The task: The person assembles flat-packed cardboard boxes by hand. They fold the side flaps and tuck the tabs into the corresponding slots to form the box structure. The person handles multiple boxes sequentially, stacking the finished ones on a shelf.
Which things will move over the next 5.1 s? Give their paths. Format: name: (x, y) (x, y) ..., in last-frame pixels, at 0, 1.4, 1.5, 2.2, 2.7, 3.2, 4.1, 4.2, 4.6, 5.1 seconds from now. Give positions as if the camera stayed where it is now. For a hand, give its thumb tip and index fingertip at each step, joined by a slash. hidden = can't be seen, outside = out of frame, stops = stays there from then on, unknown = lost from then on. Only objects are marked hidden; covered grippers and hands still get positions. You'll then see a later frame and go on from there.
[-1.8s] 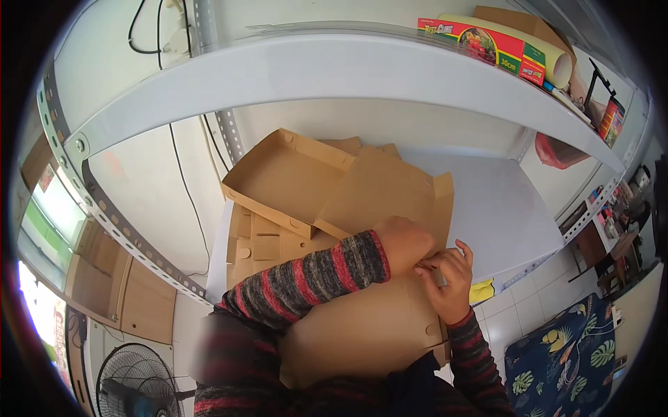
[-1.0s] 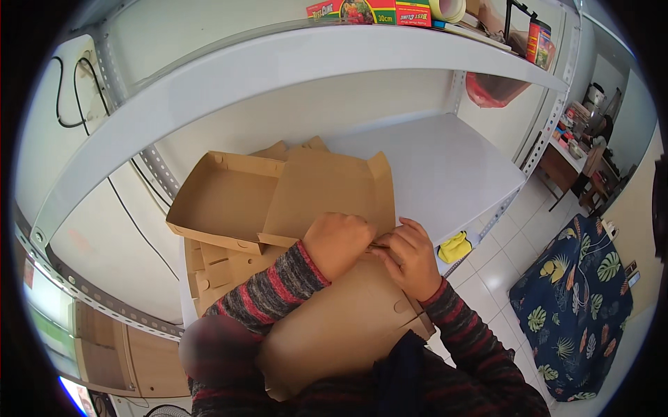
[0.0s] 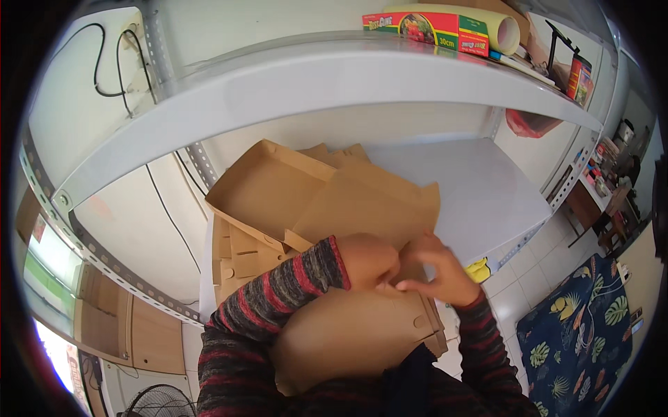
brown cardboard box with hinged lid: (329, 200) (370, 231) (364, 228) (369, 209) (365, 211) stops
left hand: (381, 288)/(379, 282) (287, 219)/(299, 205) (292, 209)/(301, 194) (343, 279)/(332, 285) (314, 316)/(331, 289) (328, 295)/(333, 284) (329, 298)/(344, 283) (330, 297)/(344, 282) stops
right hand: (400, 282)/(402, 257) (413, 319)/(408, 299) (385, 321)/(382, 295) (361, 267)/(378, 266) (373, 283)/(380, 269) (359, 299)/(357, 298) (358, 296)/(364, 299) (359, 297)/(364, 298) (355, 295)/(357, 294) (352, 293)/(349, 286)

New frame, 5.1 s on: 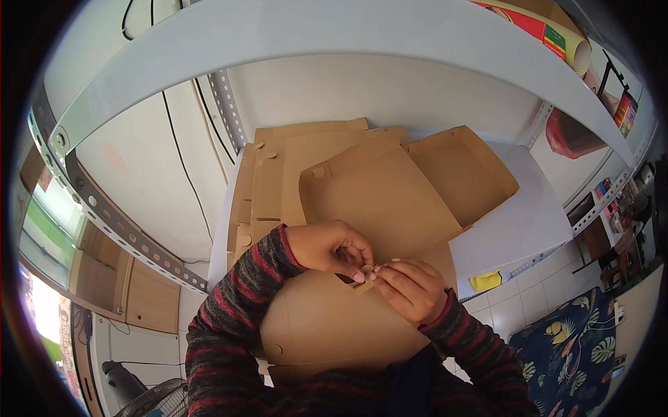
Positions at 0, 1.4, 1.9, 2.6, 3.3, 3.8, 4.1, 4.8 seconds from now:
brown cardboard box with hinged lid: (407, 195) (404, 195) (404, 199) (408, 202) (435, 175) (384, 183) (366, 191) (368, 195)
left hand: (361, 281)/(368, 272) (345, 285)/(343, 273) (329, 178)/(326, 155) (316, 175)/(320, 162) (345, 219)/(336, 153) (320, 166)/(315, 147) (285, 155)/(290, 141) (290, 162)/(298, 144)
right hand: (381, 283)/(380, 276) (373, 277)/(377, 276) (385, 280)/(371, 269) (388, 282)/(376, 277) (330, 119)/(337, 107) (454, 194)/(458, 201) (433, 184)/(434, 174) (433, 167)/(426, 162)

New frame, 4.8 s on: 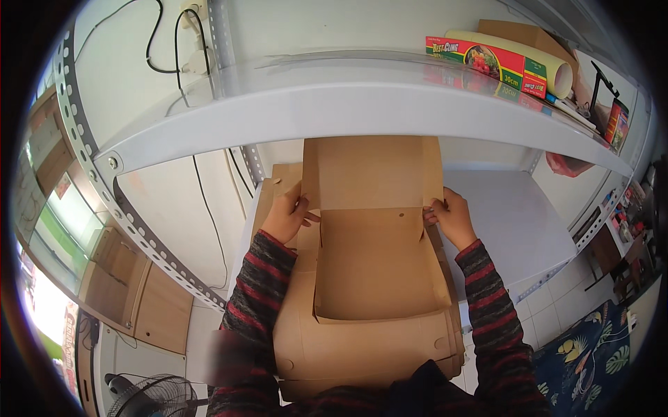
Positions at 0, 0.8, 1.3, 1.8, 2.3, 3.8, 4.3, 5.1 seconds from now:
brown cardboard box with hinged lid: (376, 227) (380, 253) (377, 258) (374, 260) (378, 256) (374, 236) (371, 240) (367, 248)
left hand: (305, 198)/(312, 181) (315, 215)/(317, 202) (335, 226)/(335, 203) (337, 225)/(334, 201) (333, 227)/(319, 207) (384, 298)/(416, 245) (388, 310)/(421, 266) (319, 207)/(319, 210)
right hand: (435, 200)/(428, 195) (440, 228)/(438, 206) (432, 316)/(440, 272) (446, 309)/(441, 269) (441, 294)/(458, 271) (426, 292)/(431, 285) (430, 296)/(441, 276) (401, 314)/(384, 285)

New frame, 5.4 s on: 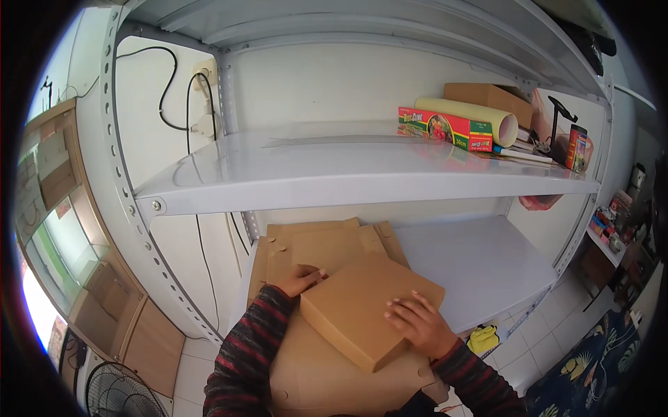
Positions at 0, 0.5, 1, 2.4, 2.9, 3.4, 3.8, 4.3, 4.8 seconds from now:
brown cardboard box with hinged lid: (371, 308) (616, 209) (381, 63) (369, 120) (371, 115) stops
flat brown cardboard box blank: (318, 354) (318, 354) (318, 354) (318, 354) (318, 354) (318, 354) (337, 307) (334, 295) (336, 302)
left hand: (321, 270)/(325, 278) (326, 273)/(330, 274) (310, 268)/(316, 263) (321, 274)/(321, 265) (301, 262)/(299, 253) (277, 265)/(269, 257) (280, 267)/(269, 261) (274, 243)/(269, 237) (280, 264)/(273, 257)
right hand: (403, 330)/(388, 315) (617, 276)/(633, 256) (438, 84)/(424, 42) (396, 122)/(392, 108) (566, 203)/(563, 177) (407, 305)/(408, 288) (385, 282)/(394, 273) (384, 265)/(387, 251) (387, 275)/(391, 259)

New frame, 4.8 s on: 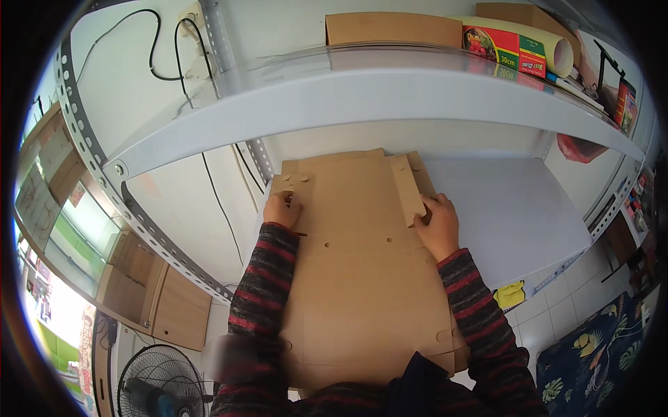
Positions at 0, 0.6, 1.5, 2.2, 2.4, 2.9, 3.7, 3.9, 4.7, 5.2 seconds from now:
flat brown cardboard box blank: (359, 248) (354, 246) (355, 253) (350, 247) (350, 247) (339, 249) (323, 250) (320, 248) (332, 246) (324, 245)
left hand: (299, 203)/(292, 196) (289, 188)/(290, 181) (294, 202)/(285, 191) (276, 174)/(271, 172) (274, 173)/(272, 163) (272, 178)/(273, 160) (263, 165)/(272, 163) (259, 169)/(266, 159) (280, 168)/(276, 166) (280, 169)/(277, 165)
right hand: (419, 215)/(423, 196) (426, 210)/(426, 191) (416, 207)/(418, 194) (422, 207)/(426, 196) (423, 209)/(427, 196) (398, 128)/(404, 113) (348, 148)/(359, 135) (337, 156)/(353, 134) (419, 146)/(425, 135) (406, 143)/(416, 134)

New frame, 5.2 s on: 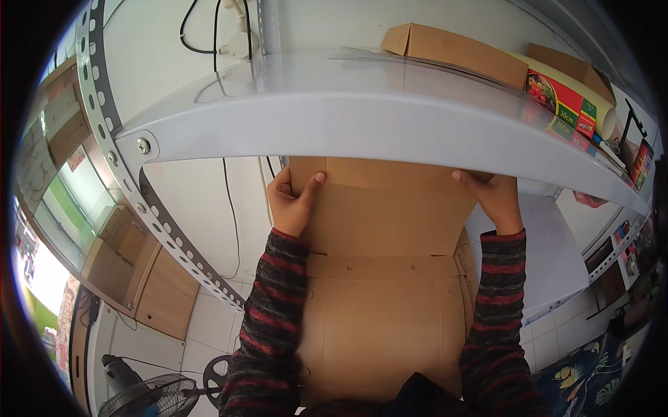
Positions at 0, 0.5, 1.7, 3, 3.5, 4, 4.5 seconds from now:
left hand: (321, 173)/(316, 168) (316, 173)/(311, 164) (302, 170)/(277, 147) (302, 170)/(278, 151) stops
right hand: (456, 171)/(464, 163) (438, 173)/(441, 154) (465, 155)/(472, 152) (477, 155)/(479, 156) (480, 153)/(482, 148) (481, 153)/(488, 145) (486, 154)/(486, 151)

